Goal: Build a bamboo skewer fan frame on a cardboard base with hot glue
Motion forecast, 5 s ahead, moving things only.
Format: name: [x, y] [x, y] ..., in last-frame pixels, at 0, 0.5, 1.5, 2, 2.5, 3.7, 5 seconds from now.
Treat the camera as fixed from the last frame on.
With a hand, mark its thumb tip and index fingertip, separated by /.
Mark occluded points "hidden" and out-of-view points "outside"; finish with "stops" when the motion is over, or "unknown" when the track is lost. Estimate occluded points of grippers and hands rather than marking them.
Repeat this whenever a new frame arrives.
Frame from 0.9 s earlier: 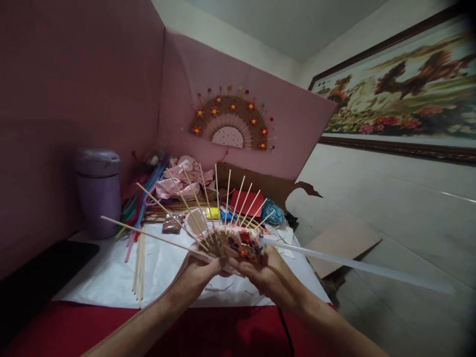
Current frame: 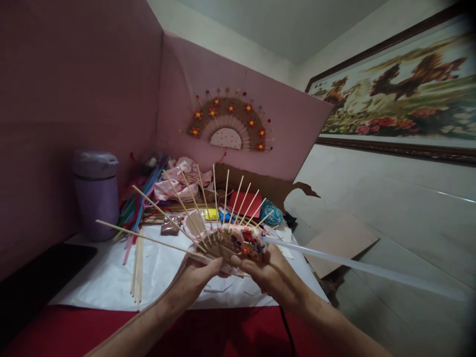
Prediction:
floral-patterned hot glue gun: [248, 243] [248, 243] [251, 242] [255, 242] [257, 242] [258, 243] [262, 245]
right hand: [231, 259]/[237, 267] [231, 256]/[247, 268] [234, 252]/[242, 266] [238, 252]/[241, 263] [243, 252]/[255, 269] [243, 253]/[255, 270] [248, 253]/[251, 265]

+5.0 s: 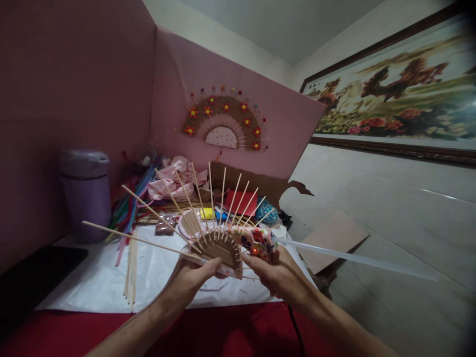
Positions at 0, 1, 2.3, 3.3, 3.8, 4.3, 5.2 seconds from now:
floral-patterned hot glue gun: [257, 243] [262, 245] [264, 246] [267, 251] [269, 254] [271, 257] [272, 258]
left hand: [224, 255]/[231, 248] [224, 255]/[229, 253] [224, 255]/[228, 257] [223, 254]/[228, 267] [223, 254]/[228, 262] [222, 253]/[227, 269] [222, 253]/[228, 266]
right hand: [244, 252]/[246, 264] [248, 255]/[264, 273] [249, 255]/[261, 271] [254, 262]/[263, 281] [256, 264]/[272, 287] [258, 267]/[264, 277] [260, 267]/[263, 275]

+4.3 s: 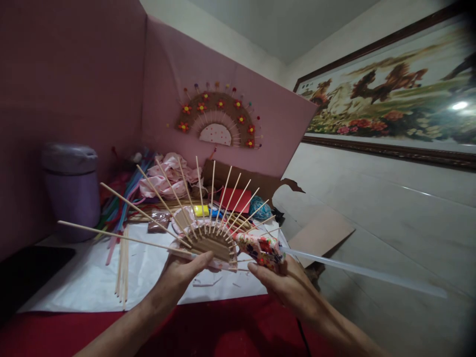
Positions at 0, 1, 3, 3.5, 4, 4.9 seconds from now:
floral-patterned hot glue gun: [263, 251] [264, 252] [265, 259] [266, 264] [267, 268] [267, 268]

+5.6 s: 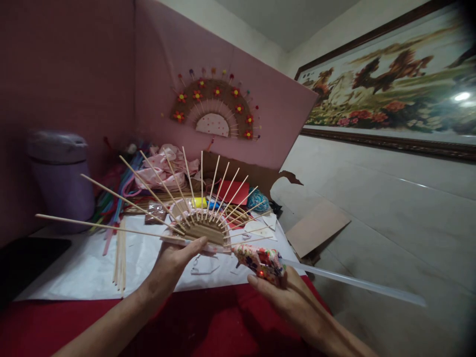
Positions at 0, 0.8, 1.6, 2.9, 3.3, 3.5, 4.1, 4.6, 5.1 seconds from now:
cardboard fan frame with bamboo skewers: [201, 223] [199, 223] [200, 222] [199, 222] [201, 220] [200, 219] [202, 221] [207, 206] [202, 211]
floral-patterned hot glue gun: [263, 263] [260, 261] [253, 262] [252, 257] [241, 254] [240, 253] [240, 256] [252, 239] [238, 238]
left hand: [207, 237]/[213, 244] [208, 235]/[213, 243] [211, 236]/[215, 238] [203, 227]/[212, 228] [199, 226]/[214, 227] [195, 223]/[211, 224] [193, 223]/[210, 225] [196, 207]/[206, 207] [201, 216]/[201, 215]
right hand: [250, 273]/[243, 272] [248, 273]/[242, 274] [241, 272]/[231, 267] [240, 267]/[231, 260] [228, 267]/[227, 276] [229, 264]/[224, 270] [229, 271]/[227, 280] [238, 250]/[246, 266] [226, 249]/[226, 258]

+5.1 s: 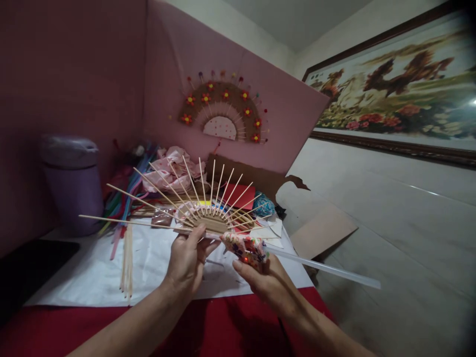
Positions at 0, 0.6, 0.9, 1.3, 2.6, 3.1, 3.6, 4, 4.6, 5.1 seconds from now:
cardboard fan frame with bamboo skewers: [210, 219] [207, 218] [205, 219] [208, 223] [208, 230] stops
floral-patterned hot glue gun: [248, 249] [242, 248] [245, 247] [239, 247] [232, 232] [234, 229] [237, 226] [230, 238] [229, 241] [231, 237]
left hand: [210, 224]/[209, 223] [207, 222]/[207, 222] [206, 224]/[204, 220] [210, 226]/[210, 226] [222, 238]/[225, 231] [221, 238]/[225, 232] [223, 237]/[224, 230] [222, 240]/[224, 231] [223, 241]/[224, 233] [223, 245]/[221, 229]
right hand: [236, 261]/[234, 269] [230, 259]/[231, 272] [234, 256]/[232, 261] [228, 257]/[229, 267] [217, 246]/[225, 253] [219, 242]/[223, 249] [222, 235]/[226, 245] [215, 252]/[226, 261] [215, 255]/[218, 258] [214, 253]/[222, 259]

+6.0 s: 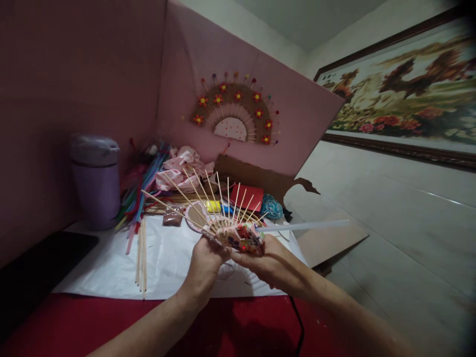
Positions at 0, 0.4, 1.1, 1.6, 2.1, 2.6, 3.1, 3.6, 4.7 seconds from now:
floral-patterned hot glue gun: [245, 239] [249, 241] [248, 243] [248, 245] [252, 245] [255, 245] [255, 247] [260, 249] [265, 247]
left hand: [236, 247]/[232, 229] [238, 245]/[233, 228] [209, 223]/[224, 216] [207, 223]/[223, 216] [215, 227]/[223, 215] [217, 228]/[225, 215] [216, 227]/[226, 215] [214, 227]/[222, 214] [211, 223]/[221, 212]
right hand: [233, 255]/[246, 262] [235, 256]/[254, 262] [237, 260]/[252, 262] [237, 261]/[242, 264] [242, 260]/[247, 266] [243, 260]/[253, 266] [244, 264]/[253, 269] [249, 265]/[266, 272] [253, 263]/[274, 273]

